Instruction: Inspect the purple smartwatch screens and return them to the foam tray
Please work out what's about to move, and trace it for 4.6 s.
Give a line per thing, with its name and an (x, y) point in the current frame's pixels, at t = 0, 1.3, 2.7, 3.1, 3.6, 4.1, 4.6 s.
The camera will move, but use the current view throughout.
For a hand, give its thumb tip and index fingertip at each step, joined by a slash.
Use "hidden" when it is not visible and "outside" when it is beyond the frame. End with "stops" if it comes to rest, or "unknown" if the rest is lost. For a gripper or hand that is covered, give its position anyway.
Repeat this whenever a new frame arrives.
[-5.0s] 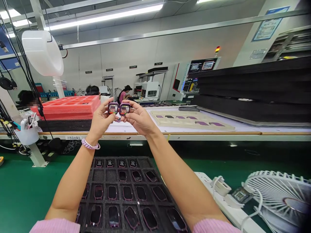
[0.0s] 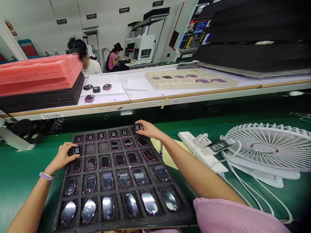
purple smartwatch: (115, 146) (91, 111) (91, 117) stops
purple smartwatch: (128, 144) (108, 117) (107, 114) (110, 115) stops
left hand: (79, 153)/(78, 145) (97, 108)/(96, 108) (97, 118)/(92, 107) stops
right hand: (136, 132)/(133, 125) (111, 114)/(108, 112) (111, 113)/(104, 109) (114, 114)/(106, 110) (115, 114)/(106, 111) (115, 115)/(105, 109) (116, 116)/(107, 110)

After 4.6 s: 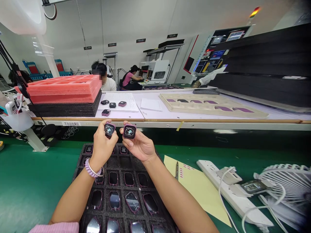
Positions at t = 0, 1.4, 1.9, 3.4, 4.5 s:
purple smartwatch: (109, 130) (115, 127) (117, 130) (119, 130) (120, 131)
left hand: (114, 131)/(111, 121) (118, 133)/(114, 119) (117, 132)/(116, 122) (120, 136)/(118, 122) (119, 133)/(120, 124)

